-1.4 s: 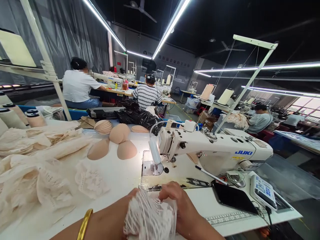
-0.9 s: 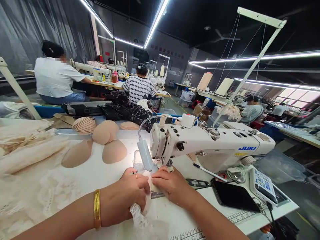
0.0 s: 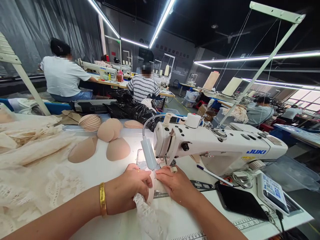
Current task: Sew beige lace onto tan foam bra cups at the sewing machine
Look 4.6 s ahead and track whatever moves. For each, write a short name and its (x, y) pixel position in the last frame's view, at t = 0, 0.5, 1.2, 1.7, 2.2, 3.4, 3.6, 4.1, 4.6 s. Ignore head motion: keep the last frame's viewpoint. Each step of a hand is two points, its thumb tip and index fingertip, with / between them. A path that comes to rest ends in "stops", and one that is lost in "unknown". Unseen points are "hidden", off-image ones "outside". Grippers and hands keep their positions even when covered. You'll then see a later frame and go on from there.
tan foam bra cup covered with lace: (150, 190) (149, 184) (148, 184) (153, 179) (152, 178) (151, 177) (151, 176) (151, 175) (149, 173)
left hand: (134, 203)/(144, 207) (139, 190)/(144, 196) (136, 178)/(139, 186) (144, 171)/(144, 182) (145, 187)/(145, 184) (132, 183)/(140, 188) (135, 180)/(140, 187) stops
right hand: (163, 179)/(154, 180) (167, 180)/(154, 182) (163, 189)/(155, 196) (170, 175)/(161, 173) (168, 179)/(158, 174) (167, 178)/(155, 174) (167, 178)/(155, 173) (165, 178)/(153, 171) (169, 172)/(161, 170)

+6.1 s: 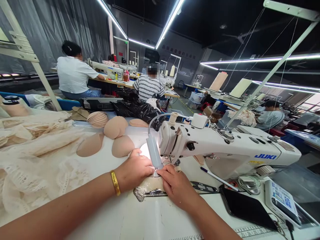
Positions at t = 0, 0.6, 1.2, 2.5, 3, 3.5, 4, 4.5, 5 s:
beige lace piece: (74, 175) (74, 175) (74, 175) (126, 211) (117, 229) (117, 229) (117, 229) (123, 236) (139, 170)
tan foam bra cup: (123, 146) (123, 146) (123, 146) (123, 146) (126, 154) (120, 154) (128, 198) (133, 208) (145, 179)
right hand: (166, 178)/(158, 178) (163, 182)/(156, 180) (129, 235)/(122, 207) (140, 198)/(146, 207) unknown

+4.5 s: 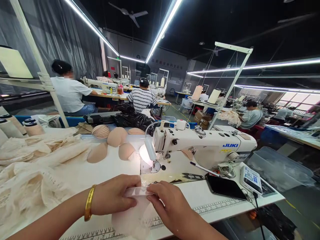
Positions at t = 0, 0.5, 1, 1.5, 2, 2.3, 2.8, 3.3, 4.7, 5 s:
beige lace piece: (134, 212) (141, 169) (142, 167) (142, 166) (140, 158) (140, 156) (140, 155) (140, 154) (121, 200) (125, 202)
tan foam bra cup: (139, 193) (146, 175) (150, 174) (150, 173) (148, 164) (149, 162) (148, 161) (148, 159) (136, 208) (140, 204)
left hand: (133, 203)/(137, 199) (136, 183)/(139, 190) (145, 176)/(144, 184) (149, 176)/(148, 182) (151, 172)/(147, 176) (152, 170)/(146, 173) (152, 171)/(150, 172) (150, 169)/(150, 170) (127, 185)/(131, 185) (128, 191)/(133, 187)
right hand: (151, 196)/(146, 193) (151, 179)/(150, 183) (161, 175)/(154, 178) (161, 176)/(153, 178) (161, 174)/(154, 173) (162, 173)/(154, 171) (163, 174)/(154, 172) (163, 174)/(155, 174) (148, 219)/(147, 208) (149, 205)/(151, 193)

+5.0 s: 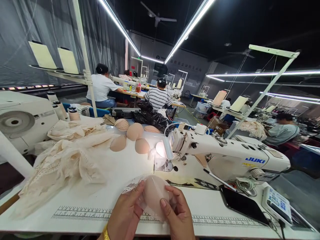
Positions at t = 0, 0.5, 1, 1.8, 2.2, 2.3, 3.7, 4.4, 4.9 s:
beige lace piece: (140, 190) (140, 186) (146, 190) (164, 197) (168, 194) (168, 194) (167, 188) (167, 179) (166, 174)
tan foam bra cup: (156, 195) (157, 193) (160, 190) (165, 179) (167, 176) (168, 175) (165, 171) (166, 168) (166, 167)
left hand: (147, 180)/(150, 178) (150, 182)/(149, 176) (155, 177)/(159, 175) (165, 187)/(162, 187) (159, 187)/(160, 189) (159, 187)/(161, 189) unknown
right hand: (164, 198)/(165, 188) (165, 194)/(167, 181) (164, 193)/(170, 179) (171, 170)/(166, 175) (176, 171)/(167, 172) (176, 171)/(167, 172) (177, 172)/(171, 176) (181, 166)/(175, 165) (175, 171)/(171, 166)

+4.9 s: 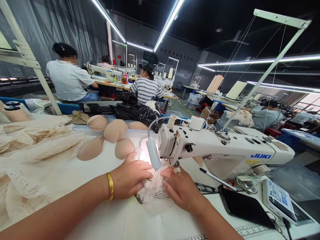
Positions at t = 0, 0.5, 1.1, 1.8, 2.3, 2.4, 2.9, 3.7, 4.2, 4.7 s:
beige lace piece: (154, 188) (151, 175) (155, 180) (153, 175) (152, 173) (152, 173) (152, 174) (152, 176) (145, 164) (144, 155)
tan foam bra cup: (154, 177) (151, 174) (154, 176) (153, 172) (152, 171) (152, 171) (152, 172) (151, 173) (149, 165) (146, 156)
left hand: (139, 184)/(147, 183) (142, 203)/(148, 188) (139, 182)/(145, 186) (141, 176)/(148, 180) (143, 175)/(148, 180) (142, 176)/(149, 181) (142, 178)/(149, 181) (146, 181)/(148, 184) (150, 180)/(146, 186) (147, 166)/(147, 170)
right hand: (166, 182)/(160, 177) (173, 173)/(167, 177) (164, 179)/(158, 176) (164, 178)/(159, 173) (169, 172)/(165, 171) (169, 172)/(165, 171) (169, 172)/(166, 172) (167, 180)/(161, 179) (165, 181)/(157, 182) (165, 176)/(158, 173)

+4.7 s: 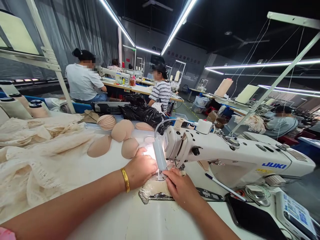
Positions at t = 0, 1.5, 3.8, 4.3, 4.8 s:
beige lace piece: (149, 155) (134, 166) hidden hidden hidden
beige lace piece: hidden (57, 179) (15, 128) (43, 179) outside
left hand: (152, 166)/(152, 171) (146, 178)/(154, 177) outside unknown

